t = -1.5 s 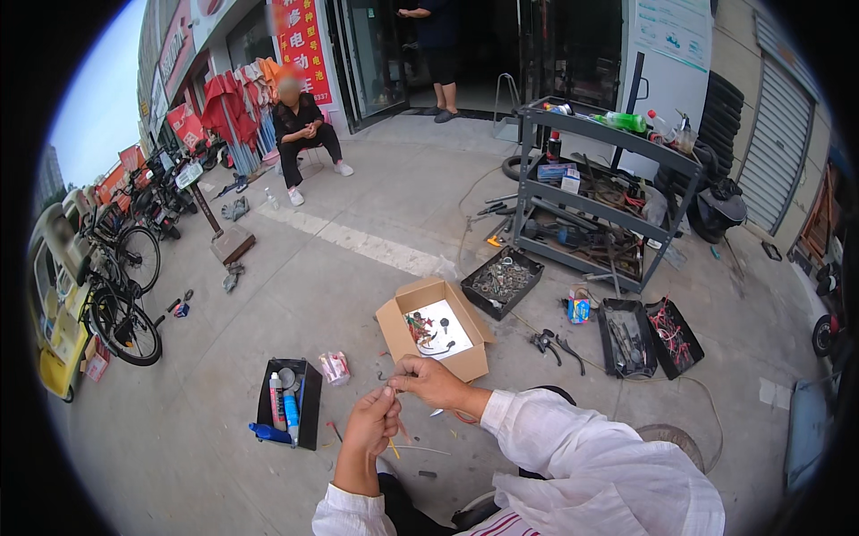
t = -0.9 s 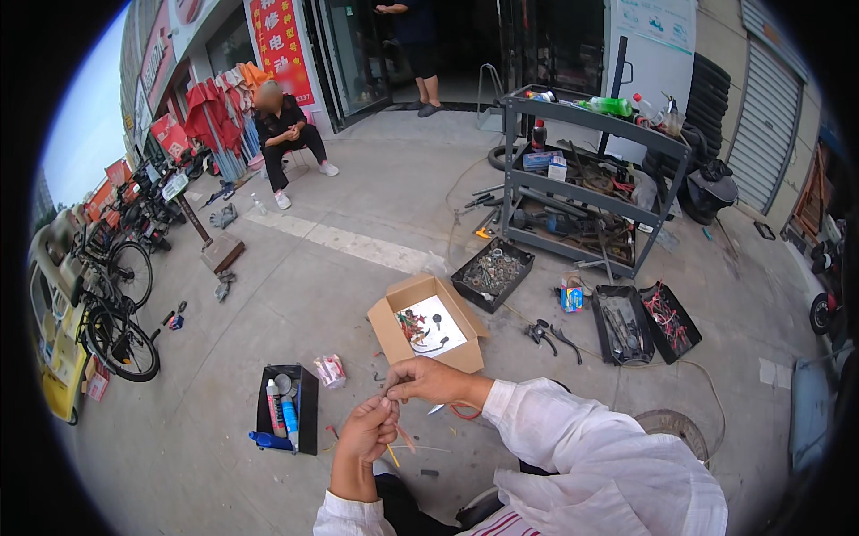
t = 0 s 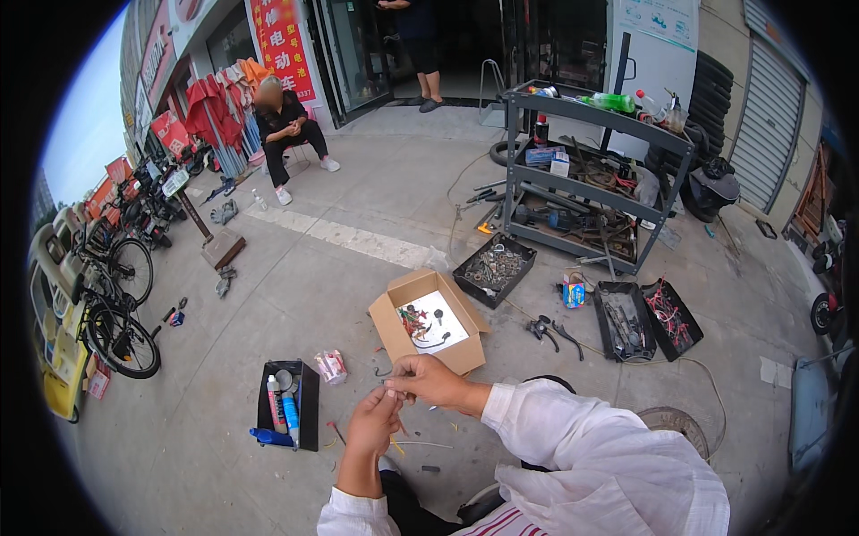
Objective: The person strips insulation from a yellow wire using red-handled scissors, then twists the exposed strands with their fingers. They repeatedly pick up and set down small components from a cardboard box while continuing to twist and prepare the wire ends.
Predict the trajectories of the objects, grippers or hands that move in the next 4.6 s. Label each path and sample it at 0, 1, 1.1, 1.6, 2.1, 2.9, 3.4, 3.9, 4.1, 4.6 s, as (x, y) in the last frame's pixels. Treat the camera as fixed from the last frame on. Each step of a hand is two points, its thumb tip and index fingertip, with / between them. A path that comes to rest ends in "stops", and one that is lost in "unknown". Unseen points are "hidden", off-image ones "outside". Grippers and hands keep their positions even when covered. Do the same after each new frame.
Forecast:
yellow insulated wire: (393, 445) (400, 438) (400, 438) (390, 441) (387, 440) (389, 443) (390, 445) (391, 447) (380, 424) (372, 406)
bundle of bare copper strands: (400, 421) (406, 418) (403, 409) (398, 394) (388, 386) (385, 374) (391, 364) (395, 361) (408, 354) (385, 398)
left hand: (392, 388)/(400, 395) (392, 388)/(404, 394) (397, 387)/(409, 395) (395, 390)/(407, 397) (388, 389)/(398, 396) (389, 390)/(401, 398) (393, 393)/(403, 402) (386, 390)/(401, 399) (332, 379)/(373, 378) (318, 383)/(358, 372)
right hand: (390, 384)/(392, 388) (387, 374)/(388, 381) (386, 372)/(395, 380) (383, 372)/(385, 371) (379, 375)/(382, 375) (379, 376)/(384, 377) (382, 376)/(389, 378) (384, 369)/(392, 374) (394, 359)/(394, 366) (388, 424)/(392, 420)

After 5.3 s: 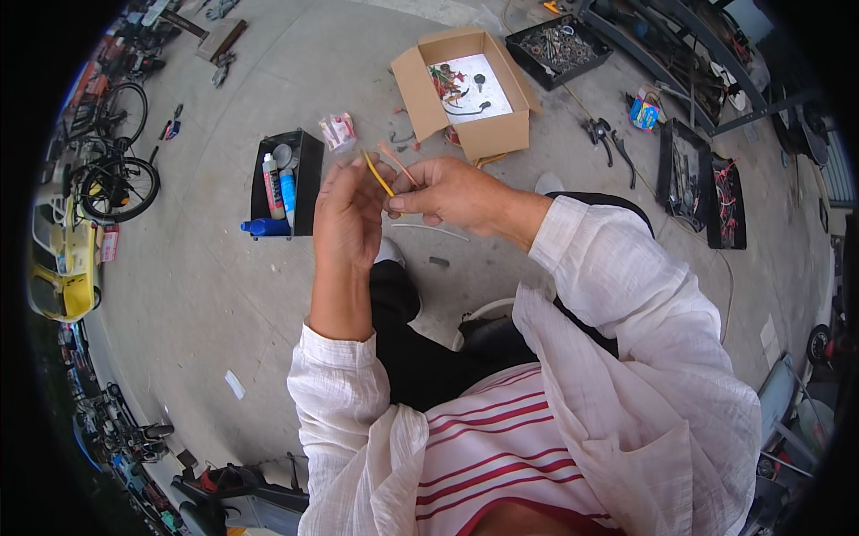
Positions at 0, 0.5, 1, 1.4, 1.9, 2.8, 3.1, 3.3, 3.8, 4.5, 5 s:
yellow insulated wire: (380, 178) (386, 161) (404, 167) (394, 168) (393, 164) (403, 176) (398, 171) (392, 173) (360, 163) (322, 180) (361, 186)
bundle of bare copper strands: (400, 166) (415, 124) (421, 119) (427, 119) (413, 155) (393, 193) (391, 186) (407, 160) (456, 90) (423, 127) (391, 166)
left hand: (357, 163)/(366, 156) (379, 162)/(386, 165) (398, 172)/(400, 179) (389, 171)/(390, 174) (393, 165)/(392, 170) (398, 175)/(396, 183) (391, 172)/(400, 180) (382, 172)/(390, 181) (358, 167)/(366, 164) (347, 160)/(356, 153) (406, 168)/(407, 165)
right hand: (392, 207)/(395, 209) (398, 167)/(398, 152) (411, 157)/(413, 164) (412, 152)/(417, 157) (424, 163)/(423, 151) (423, 183)/(419, 171) (420, 175)/(418, 164) (424, 156)/(423, 143) (468, 98)/(472, 92) (446, 134)/(447, 121) (421, 168)/(423, 154)

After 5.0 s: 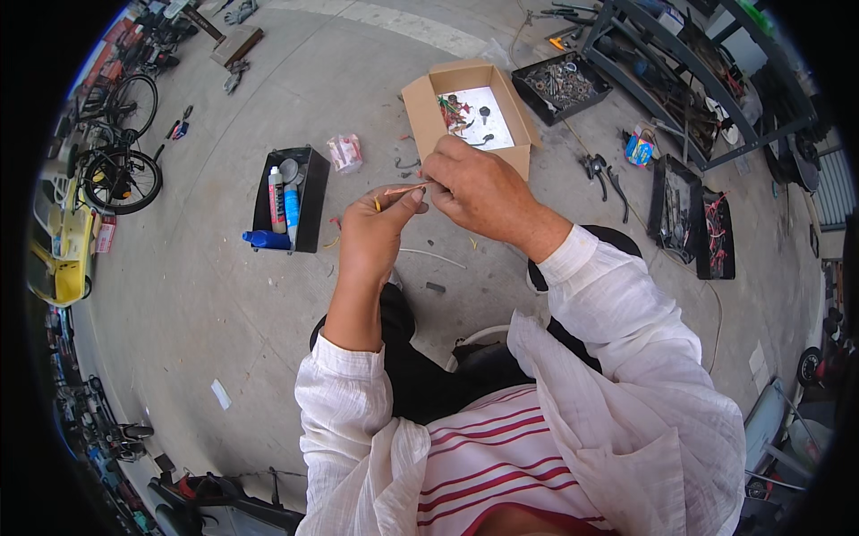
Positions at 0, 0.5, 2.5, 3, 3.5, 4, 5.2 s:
bundle of bare copper strands: (408, 188) (412, 165) (417, 205) (423, 173) (429, 171) (417, 190) (415, 210)
left hand: (421, 191)/(421, 188) (403, 181)/(406, 184) (409, 203)/(405, 194) (406, 205)/(403, 200) (395, 196)/(393, 189) (416, 197)/(409, 182) (410, 206)/(415, 217)
right hand: (436, 192)/(439, 179) (430, 176)/(419, 171) (439, 196)/(439, 193) (441, 181)/(443, 180) (448, 169)/(452, 168) (437, 191)/(437, 185) (435, 207)/(431, 206)

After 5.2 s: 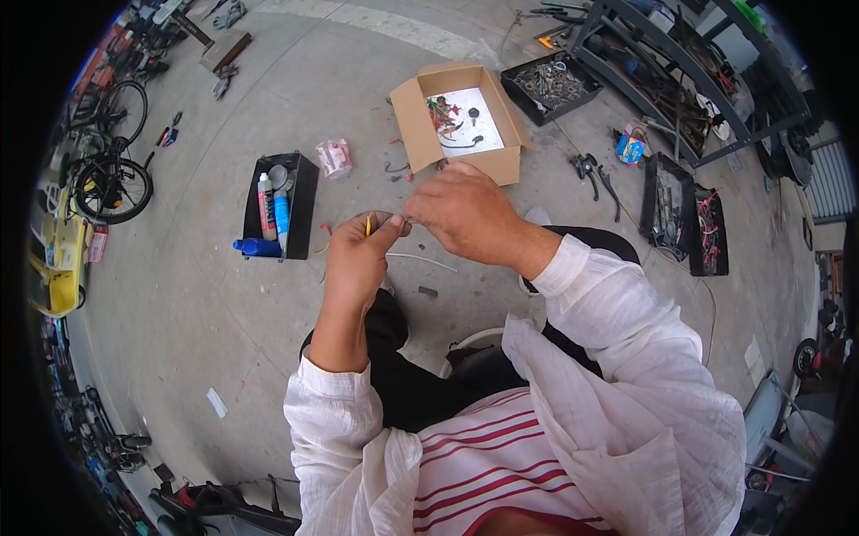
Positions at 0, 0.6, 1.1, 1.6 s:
yellow insulated wire: (369, 225) (379, 228) (390, 211) (390, 245)
bundle of bare copper strands: (405, 218) (464, 155) (421, 168) (459, 137)
left hand: (401, 214)/(406, 225) (372, 205)/(388, 195) (380, 200)/(384, 185) (384, 228)/(379, 206)
right hand: (426, 215)/(421, 214) (463, 155)/(456, 160) (430, 183)/(420, 187) (453, 145)/(448, 150)

